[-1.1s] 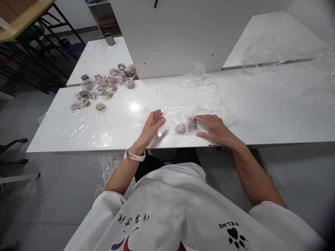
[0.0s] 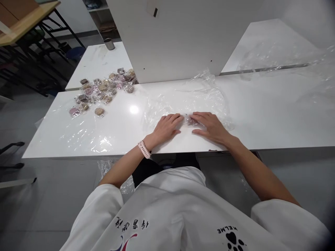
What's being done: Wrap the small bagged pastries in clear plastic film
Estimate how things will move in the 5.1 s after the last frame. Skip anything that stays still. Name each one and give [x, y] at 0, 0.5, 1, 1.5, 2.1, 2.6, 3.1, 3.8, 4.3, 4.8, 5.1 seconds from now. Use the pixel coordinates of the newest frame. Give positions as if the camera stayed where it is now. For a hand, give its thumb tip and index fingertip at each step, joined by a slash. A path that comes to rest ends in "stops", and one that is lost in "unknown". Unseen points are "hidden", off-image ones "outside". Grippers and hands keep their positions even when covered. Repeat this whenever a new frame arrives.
clear plastic film sheet: [186, 106] [190, 107] [204, 105] [210, 109] [199, 107] [193, 110] [192, 111] [220, 84] [224, 74] [227, 65] [227, 65]
clear plastic film sheet: hidden hidden hidden hidden hidden hidden hidden hidden hidden [275, 70] [219, 112]
pair of purple bagged pastries: [187, 120] [185, 115] [182, 114] [195, 119] [186, 118] [189, 114] [192, 111] [221, 85] hidden hidden hidden
left hand: [180, 128]/[184, 119] [175, 107]/[176, 107] [178, 105]/[181, 101] [193, 118]/[196, 118] [181, 122]/[187, 115] [184, 110]/[183, 109] [184, 106]/[184, 99] [178, 105]/[181, 102] [177, 107]/[182, 104] [177, 106]/[182, 105] [184, 108]/[192, 119]
right hand: [193, 126]/[190, 117] [194, 105]/[194, 103] [184, 122]/[179, 113] [224, 135]/[224, 131] [188, 124]/[183, 113] [194, 114]/[196, 107] [196, 105]/[196, 113] [226, 79]/[222, 81] [224, 62]/[225, 61] [268, 62]/[256, 77] [174, 139]/[172, 144]

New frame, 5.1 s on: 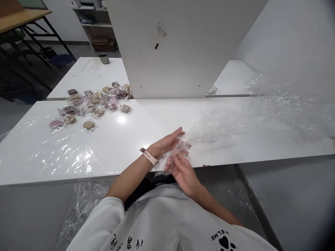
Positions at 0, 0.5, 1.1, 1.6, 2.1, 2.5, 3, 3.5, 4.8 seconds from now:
clear plastic film sheet: [212, 131] [155, 129] [173, 146] [166, 137] [172, 134] [175, 139] [172, 136] [172, 144] [173, 129]
pair of pink and brown bagged pastries: hidden hidden hidden hidden hidden [120, 119] [108, 123] [124, 103] [174, 148]
left hand: [182, 126]/[187, 135] [99, 82]/[79, 63] [148, 164]/[149, 161] [140, 122]/[140, 118] [132, 112]/[128, 106] [120, 123]/[123, 120] [112, 131]/[110, 123] [129, 112]/[134, 100] [132, 140]/[132, 141]
right hand: [174, 157]/[172, 161] [198, 157]/[190, 158] [214, 154]/[207, 146] [177, 124]/[174, 117] [185, 119]/[183, 113] [186, 119]/[183, 113] [162, 128]/[168, 131] [140, 221]/[126, 207] [186, 158]/[182, 147]

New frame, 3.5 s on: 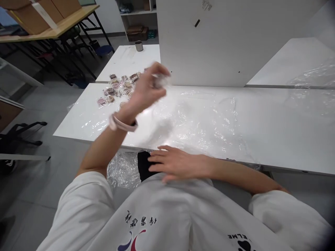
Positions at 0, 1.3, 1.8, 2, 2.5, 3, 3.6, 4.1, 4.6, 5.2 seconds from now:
clear plastic film sheet: [199, 125] [200, 115] [199, 115] [199, 115] [199, 112] [195, 112] [199, 111] [196, 111] [205, 114] [212, 114]
pair of pink and brown bagged pastries: [159, 81] [197, 134] [200, 132] [202, 132] [202, 122] [195, 120] [199, 118] [193, 115] [199, 118] [206, 121]
left hand: [163, 89]/[169, 77] [158, 120]/[158, 121] [194, 135]/[198, 129] [196, 129]/[195, 128] [191, 118]/[196, 119] [145, 105]/[147, 104] [195, 116]/[193, 116] [185, 116]/[188, 113] [198, 107]/[200, 107] [204, 124]/[209, 118]
right hand: [160, 183]/[150, 170] [208, 146]/[206, 135] [211, 139]/[207, 134] [217, 132]/[212, 134] [208, 125]/[204, 118] [206, 125]/[199, 118] [209, 117]/[204, 116] [202, 120]/[199, 116] [200, 122]/[196, 117] [229, 115]/[235, 108]

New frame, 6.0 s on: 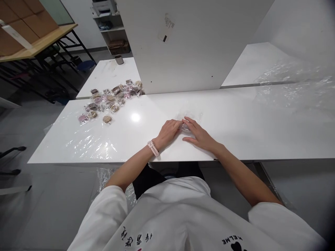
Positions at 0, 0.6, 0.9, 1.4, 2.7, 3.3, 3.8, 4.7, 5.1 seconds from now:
clear plastic film sheet: [186, 124] [181, 115] [185, 107] [250, 52] [231, 81] stops
clear plastic film sheet: hidden hidden hidden hidden [239, 118] [165, 140] [178, 135] [182, 130] [184, 130]
pair of pink and brown bagged pastries: [185, 128] [181, 116] [185, 107] [250, 53] hidden hidden hidden hidden hidden
pair of golden bagged pastries: [107, 119] [107, 119] [107, 119] [107, 119] [107, 119] [107, 119] [117, 115] [196, 146] [188, 146]
left hand: [180, 128]/[184, 124] [181, 108]/[179, 108] [174, 102]/[176, 104] [175, 101]/[176, 104] [181, 109]/[198, 124] [133, 115]/[131, 109] [127, 112]/[126, 108] [197, 154]/[204, 141] [158, 195]/[158, 192]
right hand: [184, 136]/[182, 119] [183, 127]/[180, 116] [192, 109]/[190, 108] [243, 65]/[253, 54] [185, 138]/[173, 139] [187, 129]/[182, 122] [195, 117]/[192, 110] [196, 113]/[194, 106] [269, 161]/[256, 174]

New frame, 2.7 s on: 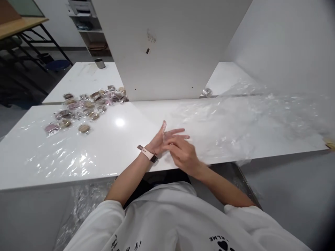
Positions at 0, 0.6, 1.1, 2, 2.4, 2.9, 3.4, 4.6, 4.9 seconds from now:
clear plastic film sheet: [215, 129] [151, 150] [164, 144] [167, 138] [169, 138] [172, 142] [169, 133] [172, 128] [171, 129]
pair of golden bagged pastries: [84, 129] [84, 129] [97, 124] [181, 153] [174, 153] [174, 153] [174, 153] [175, 139] [175, 140]
left hand: [165, 120]/[181, 133] [116, 124]/[114, 118] [109, 121]/[108, 116] [183, 162]/[188, 148] [144, 211]/[145, 207] [157, 172]/[167, 182] [162, 166]/[166, 152] [164, 137]/[163, 138] [168, 146]/[171, 140]
right hand: [170, 148]/[158, 149] [172, 138]/[167, 131] [179, 125]/[176, 118] [180, 121]/[178, 114] [240, 163]/[232, 177] [201, 176]/[197, 180] [186, 161]/[180, 148] [187, 135]/[186, 137] [181, 145]/[177, 139]

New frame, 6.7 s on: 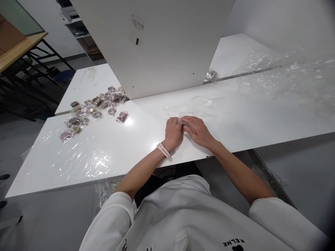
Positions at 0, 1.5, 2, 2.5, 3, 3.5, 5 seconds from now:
clear plastic film sheet: [188, 114] [183, 120] [183, 118] [177, 116] [175, 108] [223, 70] [208, 78]
pair of golden bagged pastries: [182, 122] [184, 128] [184, 125] [175, 118] [176, 109] [226, 72] hidden
left hand: [181, 127]/[183, 127] [177, 131]/[182, 130] [178, 124]/[179, 123] [170, 113]/[170, 114] [164, 117]/[166, 113] [164, 116]/[169, 114] [140, 124]/[144, 122]
right hand: [187, 127]/[181, 119] [176, 98]/[175, 92] [189, 127]/[187, 124] [182, 121]/[180, 117] [186, 106]/[180, 103] [225, 75]/[221, 71] [212, 138]/[209, 131]

